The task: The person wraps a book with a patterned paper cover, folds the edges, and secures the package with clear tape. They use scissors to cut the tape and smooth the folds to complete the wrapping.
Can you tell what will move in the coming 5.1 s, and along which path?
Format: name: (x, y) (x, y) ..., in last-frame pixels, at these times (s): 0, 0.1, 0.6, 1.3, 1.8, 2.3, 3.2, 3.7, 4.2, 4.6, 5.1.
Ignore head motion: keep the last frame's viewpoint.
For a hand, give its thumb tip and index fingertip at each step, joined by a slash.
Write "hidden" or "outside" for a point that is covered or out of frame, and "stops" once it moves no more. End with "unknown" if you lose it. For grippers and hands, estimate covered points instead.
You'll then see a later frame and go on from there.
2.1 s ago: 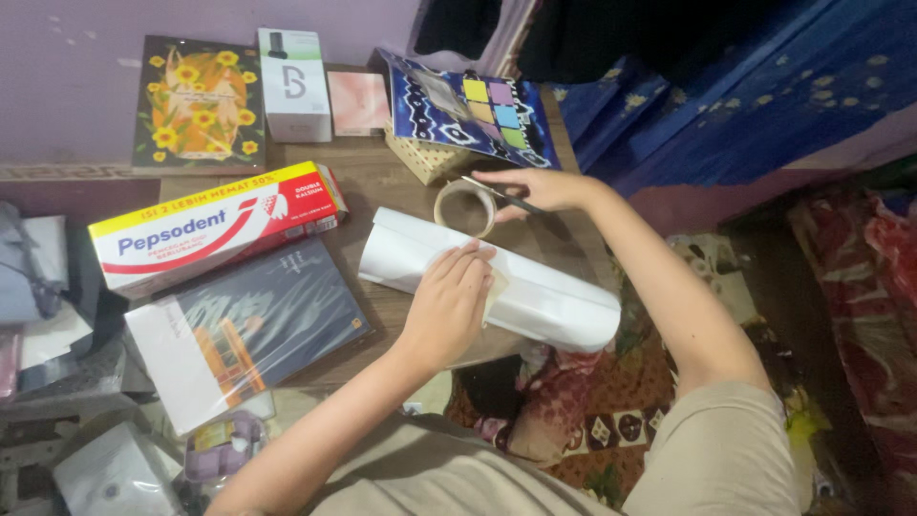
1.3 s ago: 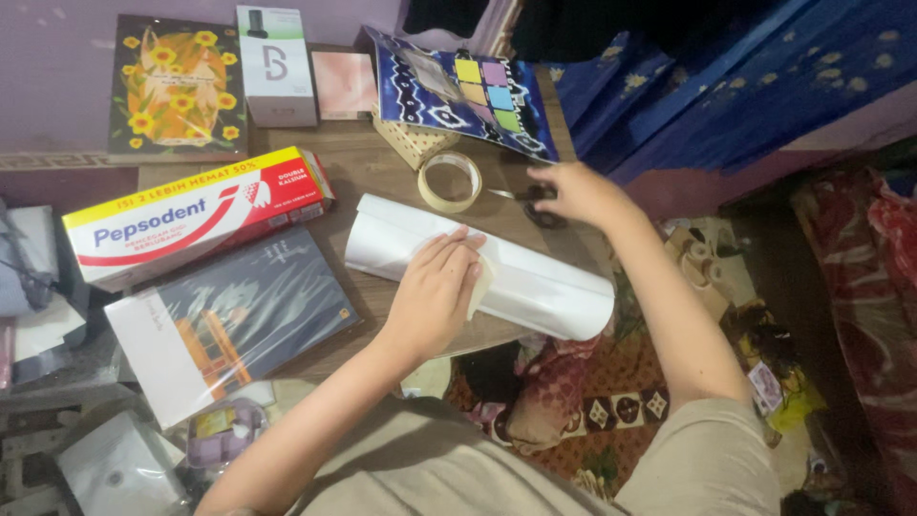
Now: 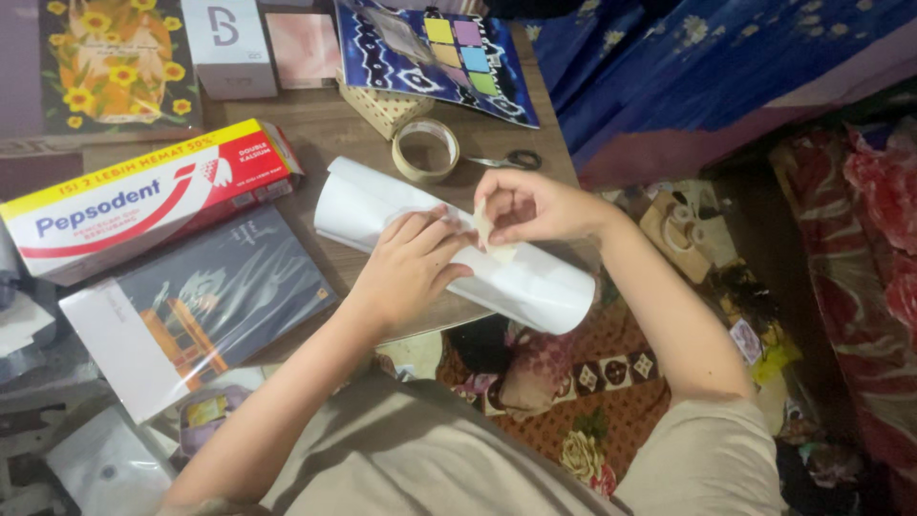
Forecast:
white paper-wrapped package: (456, 245) (456, 248) (471, 260) (471, 261) (474, 257) (477, 264) stops
strip of yellowish tape: (489, 232) (487, 232) (523, 238) (546, 171) (724, 98) (575, 212) (488, 249) (492, 245) (487, 243) (485, 249) (485, 251)
left hand: (468, 276)/(471, 237) (470, 278)/(470, 240) (476, 285)/(480, 243) (466, 253)/(480, 239) (472, 254)/(483, 239) (486, 281)/(483, 243) (464, 267)/(469, 254) (462, 265)/(475, 247) (461, 265)/(472, 230) (464, 267)/(464, 216) (462, 270)/(459, 225)
right hand: (496, 245)/(485, 212) (496, 245)/(483, 211) (516, 250)/(521, 214) (544, 171)/(571, 143) (702, 126)/(744, 78) (597, 233)/(602, 185) (490, 255)/(480, 220) (495, 246)/(487, 215) (491, 249)/(483, 215) (492, 252)/(479, 215) (490, 259)/(478, 224)

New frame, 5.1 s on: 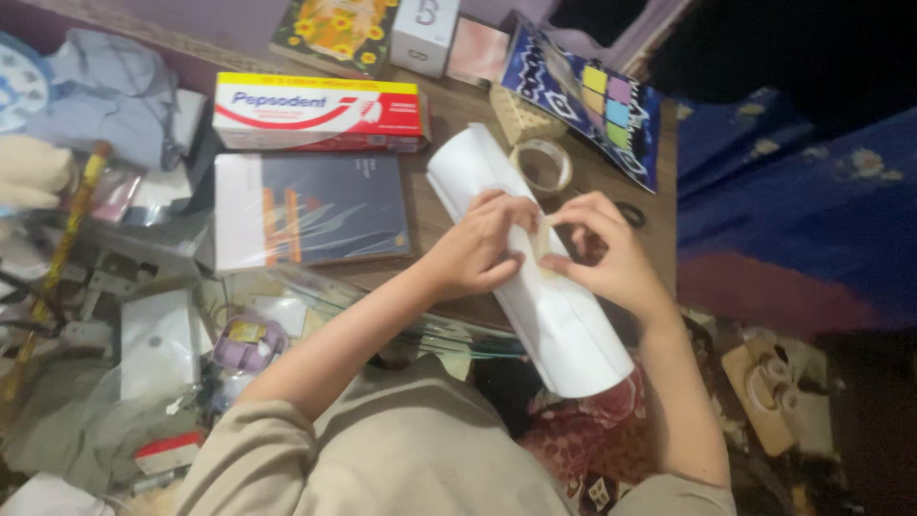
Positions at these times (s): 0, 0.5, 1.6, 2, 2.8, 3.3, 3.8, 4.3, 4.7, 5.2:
white paper-wrapped package: (529, 261) (527, 259) (521, 258) (514, 251) (497, 237) (505, 243) (509, 255) (512, 258) (511, 253) (505, 243)
strip of yellowish tape: (543, 245) (550, 255) (530, 249) (526, 242) (518, 205) stops
left hand: (515, 260)/(531, 216) (515, 259)/(525, 220) (510, 261)/(531, 193) (508, 253)/(528, 189) (497, 253)/(516, 218) (498, 260)/(518, 220) (502, 310)/(539, 274) (504, 308)/(541, 271) (505, 300)/(530, 260) (493, 326)/(531, 289)
right hand: (545, 265)/(548, 227) (532, 266)/(554, 184) (507, 223)/(515, 149) (523, 216)/(532, 165) (589, 320)/(586, 324) (673, 356)/(690, 358) (615, 342)/(634, 327) (640, 352)/(588, 317) (627, 343)/(568, 312) (604, 335)/(553, 293)

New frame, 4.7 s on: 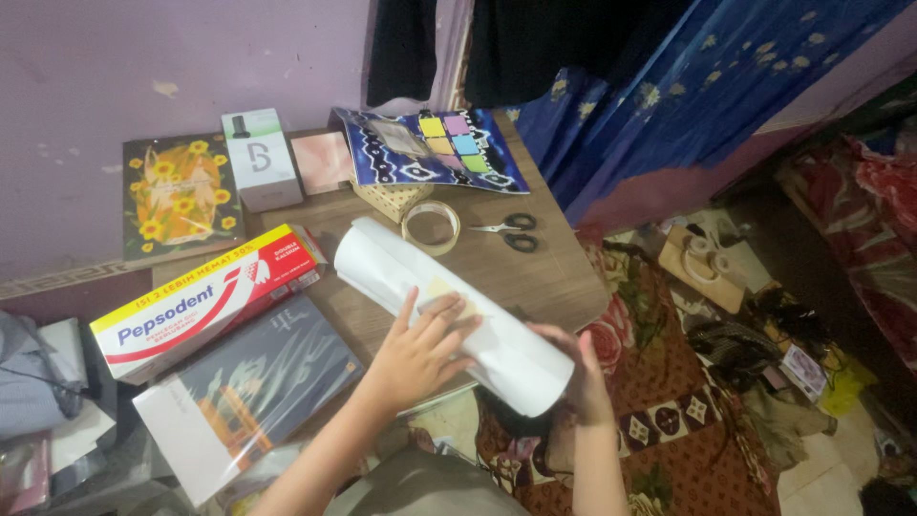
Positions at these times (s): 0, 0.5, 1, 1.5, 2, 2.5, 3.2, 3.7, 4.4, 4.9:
white paper-wrapped package: (454, 315) (445, 315) (443, 314) (423, 322) (401, 323) (395, 333) (395, 322) (388, 324) (393, 332) (385, 320)
left hand: (474, 361)/(474, 316) (478, 389)/(490, 340) (486, 403)/(482, 344) (452, 440)/(412, 375) (406, 482)/(388, 396) (392, 389)/(398, 344) (428, 422)/(404, 349) (407, 429)/(402, 372) (394, 455)/(391, 435) (396, 424)/(394, 381)
right hand: (587, 332)/(527, 330) (568, 346)/(509, 330) (570, 354)/(503, 330) (536, 369)/(475, 337) (475, 381)/(452, 350) (450, 372)/(427, 346) (441, 400)/(432, 349) (447, 393)/(434, 362) (471, 385)/(461, 382) (456, 377)/(425, 375)

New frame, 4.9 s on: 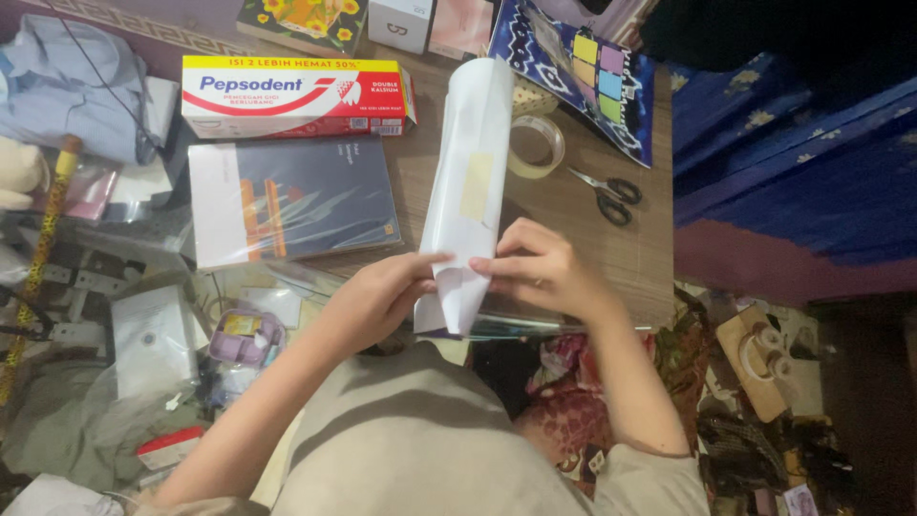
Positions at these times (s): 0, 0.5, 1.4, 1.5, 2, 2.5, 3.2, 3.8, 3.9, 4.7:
white paper-wrapped package: (467, 196) (470, 182) (461, 177) (460, 179) (475, 195) (462, 203) (506, 212) (516, 193) (517, 191) (525, 187)
left hand: (426, 293)/(446, 254) (417, 265)/(458, 254) (421, 277)/(411, 239) (417, 291)/(413, 252) (452, 289)/(478, 226) (393, 289)/(400, 228) (418, 301)/(435, 231) (419, 290)/(434, 249) (418, 266)/(438, 234) (447, 206)/(502, 199)
right hand: (499, 287)/(476, 264) (482, 273)/(472, 265) (475, 280)/(464, 258) (475, 288)/(472, 251) (510, 269)/(519, 245) (463, 283)/(500, 264) (468, 326)/(510, 296) (449, 327)/(484, 301) (469, 315)/(489, 295) (498, 263)/(510, 221)

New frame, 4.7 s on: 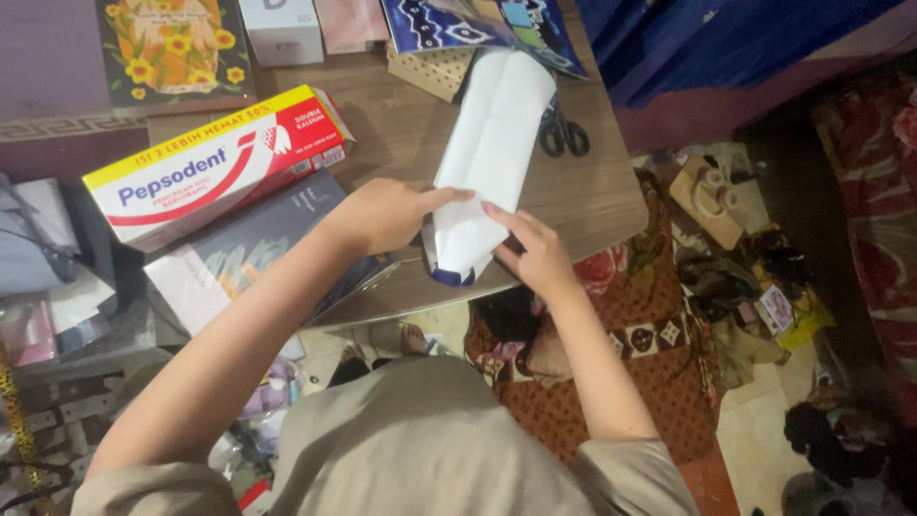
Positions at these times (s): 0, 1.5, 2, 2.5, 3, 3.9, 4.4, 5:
white paper-wrapped package: (487, 165) (491, 166) (492, 156) (491, 158) (494, 159) (497, 158) stops
left hand: (421, 217)/(473, 188) (438, 306)/(439, 265) (440, 300)/(448, 272) (423, 215)/(422, 181) (430, 227)/(419, 196) (430, 255)/(443, 236) (468, 218)/(457, 249) (465, 226)/(461, 232)
right hand: (489, 245)/(486, 204) (459, 299)/(463, 261) (437, 302)/(453, 264) (437, 296)/(439, 259) (439, 294)/(445, 254) (437, 316)/(457, 263) (512, 264)/(521, 241) (480, 249)/(477, 263)

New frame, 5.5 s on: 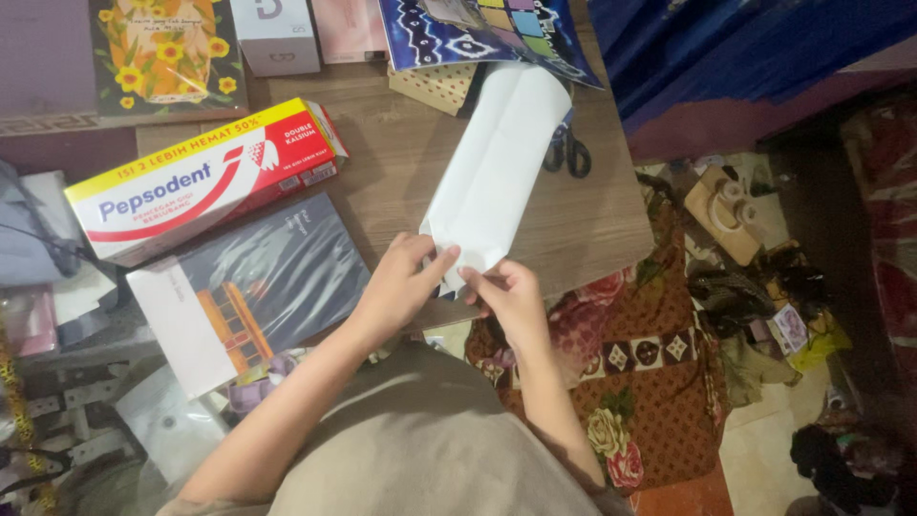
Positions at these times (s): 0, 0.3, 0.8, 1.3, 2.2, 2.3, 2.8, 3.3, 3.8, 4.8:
white paper-wrapped package: (493, 178) (490, 173) (498, 172) (503, 171) (507, 164) (504, 165) stops
left hand: (453, 257)/(453, 257) (457, 261)/(455, 257) (463, 251)/(422, 232) (467, 241)/(473, 196) (429, 267)/(480, 238) (444, 283)/(473, 244) (459, 256)/(470, 244) (471, 256)/(479, 225) (470, 242)/(471, 230) (477, 231)/(482, 186)
right hand: (464, 272)/(462, 269) (472, 269)/(467, 267) (481, 267)/(524, 259) (478, 263)/(506, 218) (477, 249)/(507, 215) (476, 249)/(505, 213) (484, 269)/(496, 230) (493, 251)/(495, 230) (487, 239)/(495, 233) (486, 239)/(488, 232)

